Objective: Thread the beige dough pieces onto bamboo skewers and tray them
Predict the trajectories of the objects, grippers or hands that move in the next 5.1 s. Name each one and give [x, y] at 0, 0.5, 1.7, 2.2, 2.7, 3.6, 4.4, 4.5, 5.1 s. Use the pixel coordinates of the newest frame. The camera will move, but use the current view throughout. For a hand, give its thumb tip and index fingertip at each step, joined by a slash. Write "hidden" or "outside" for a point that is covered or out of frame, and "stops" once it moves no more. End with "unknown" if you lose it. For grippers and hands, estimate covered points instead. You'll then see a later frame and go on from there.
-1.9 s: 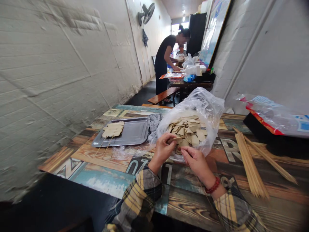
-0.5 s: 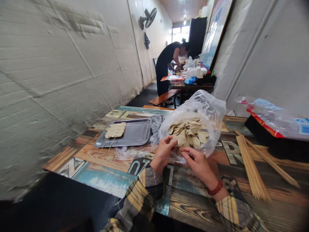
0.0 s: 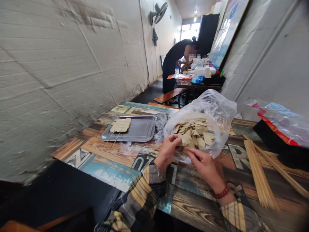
left hand: [184, 140]/[181, 139] [184, 141]/[181, 140] [185, 141]/[182, 141] [186, 142]/[183, 141] [186, 142]/[184, 143] [182, 136]/[182, 138] [189, 141]/[186, 148] stops
right hand: [188, 153]/[184, 149] [189, 153]/[185, 151] [189, 152]/[185, 151] [189, 151]/[185, 152] [188, 150]/[187, 155] [186, 152]/[184, 155] [189, 150]/[187, 157] [189, 150]/[188, 157] [190, 149]/[190, 158]

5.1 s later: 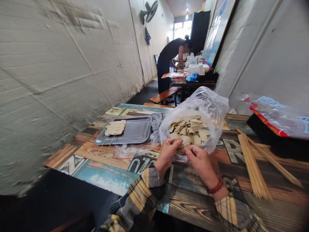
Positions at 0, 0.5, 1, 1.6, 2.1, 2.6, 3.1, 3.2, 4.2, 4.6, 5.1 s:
bamboo skewer with threaded dough: [183, 148] [199, 139] [198, 139] [197, 139] [183, 149] [182, 151] stops
flat beige dough piece: [185, 141] [195, 135] [193, 136] [193, 136] [179, 147] stops
flat beige dough piece: hidden [180, 138] [179, 137] [179, 137] [174, 131] [171, 131] [173, 131] stops
left hand: [184, 140]/[181, 148] [177, 135]/[178, 135] [184, 148]/[182, 147] [177, 136]/[173, 138] [172, 134]/[168, 132] [169, 132]/[166, 131] [171, 133]/[169, 132] stops
right hand: [184, 148]/[185, 156] [199, 140]/[197, 145] [198, 140]/[195, 145] [198, 141]/[195, 145] [185, 152]/[185, 159] [183, 154]/[183, 161] [183, 154]/[183, 161] [183, 153]/[183, 161] [183, 153]/[182, 159] stops

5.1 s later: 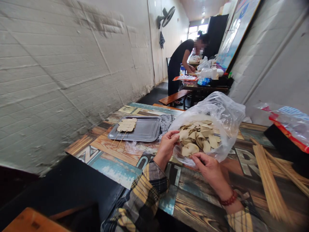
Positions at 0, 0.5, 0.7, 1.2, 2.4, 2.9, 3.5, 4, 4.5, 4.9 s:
left hand: [182, 135]/[180, 133] [183, 136]/[181, 134] [183, 136]/[182, 134] [184, 136]/[182, 135] [183, 137]/[182, 137] [183, 137]/[183, 137] [184, 139]/[181, 139] [185, 139]/[182, 141] [187, 141]/[183, 144] [189, 140]/[187, 141]

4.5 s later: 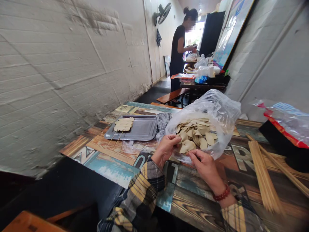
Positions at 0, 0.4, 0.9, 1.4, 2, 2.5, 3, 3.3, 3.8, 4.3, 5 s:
bamboo skewer with threaded dough: [187, 150] [188, 149] [186, 151] [186, 151] [188, 150] [186, 150] [186, 150] [186, 150] [188, 148] [188, 149] [209, 143]
flat beige dough piece: [185, 148] [185, 147] [185, 148] [186, 148] [188, 147] [187, 147] [187, 148] [187, 147] [188, 146] [186, 147] [206, 142]
flat beige dough piece: [183, 136] [181, 138] [181, 142] [183, 142] [185, 139] [183, 139] [184, 141] [185, 141] [187, 140] [186, 139] [204, 134]
left hand: [183, 139]/[180, 142] [185, 138]/[184, 139] [180, 135]/[179, 134] [180, 135]/[179, 138] [184, 137]/[184, 134] [182, 134]/[181, 133] [182, 135]/[182, 134] [184, 136]/[184, 136] [187, 138]/[186, 139] [183, 135]/[183, 138] [182, 138]/[184, 137]
right hand: [189, 153]/[188, 159] [190, 152]/[188, 156] [188, 154]/[185, 157] [188, 154]/[186, 160] [189, 152]/[187, 157] [187, 153]/[184, 157] [186, 154]/[185, 160] [187, 153]/[186, 159] [188, 151]/[187, 158] [189, 152]/[189, 159] [213, 146]/[210, 152]

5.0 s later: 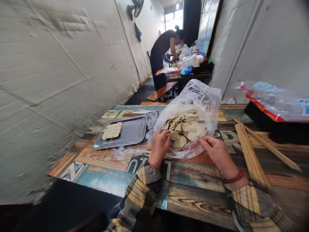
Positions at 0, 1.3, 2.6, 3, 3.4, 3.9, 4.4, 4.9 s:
bamboo skewer with threaded dough: [196, 136] [193, 137] [183, 150] stops
flat beige dough piece: [193, 135] [190, 137] [180, 151] [179, 151] [178, 151] stops
flat beige dough piece: [190, 128] [187, 129] [176, 142] stops
flat beige dough piece: [174, 135] [168, 129] [167, 129] [166, 129] [166, 129] [168, 130] stops
left hand: [170, 136]/[172, 133] [167, 131]/[165, 128] [165, 132]/[164, 130] [165, 131]/[164, 129] [167, 132]/[165, 129] stops
right hand: [199, 139]/[198, 144] [196, 142]/[196, 147] [186, 155]/[186, 160] stops

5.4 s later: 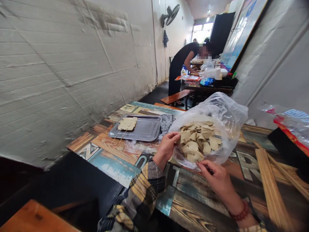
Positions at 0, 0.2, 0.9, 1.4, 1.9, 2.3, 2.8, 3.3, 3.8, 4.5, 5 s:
bamboo skewer with threaded dough: [195, 158] [195, 158] [194, 158] [194, 157] [195, 158] [194, 158] [194, 157] [199, 153] [195, 155] [198, 155] [200, 155]
flat beige dough piece: [191, 157] [191, 158] [191, 157] [192, 157] [191, 157] [191, 157] [191, 157] [195, 152] stops
flat beige dough piece: [190, 148] [190, 149] [190, 148] [190, 148] [191, 148] [191, 148] [191, 148] [197, 143] [194, 146] [197, 145] [201, 148]
flat beige dough piece: [184, 137] [184, 137] [185, 137] [185, 138] [186, 138] [187, 138] [187, 138] [192, 144] [186, 145] [193, 145] [197, 148]
left hand: [182, 136]/[181, 137] [182, 136]/[181, 137] [182, 137]/[181, 138] [183, 138]/[181, 139] [184, 138]/[183, 138] [184, 139]/[184, 140] [185, 137]/[185, 138] [194, 143]/[194, 142] [193, 140]/[191, 139] [196, 144]/[195, 146] [202, 147]/[201, 150]
right hand: [200, 165]/[197, 168] [199, 165]/[198, 168] [200, 165]/[198, 167] [200, 166]/[198, 167] [199, 165]/[197, 167] [198, 164]/[197, 169] [198, 163]/[196, 169] [201, 159]/[197, 162] [199, 160]/[195, 165] [201, 159]/[197, 163] [203, 159]/[198, 163]

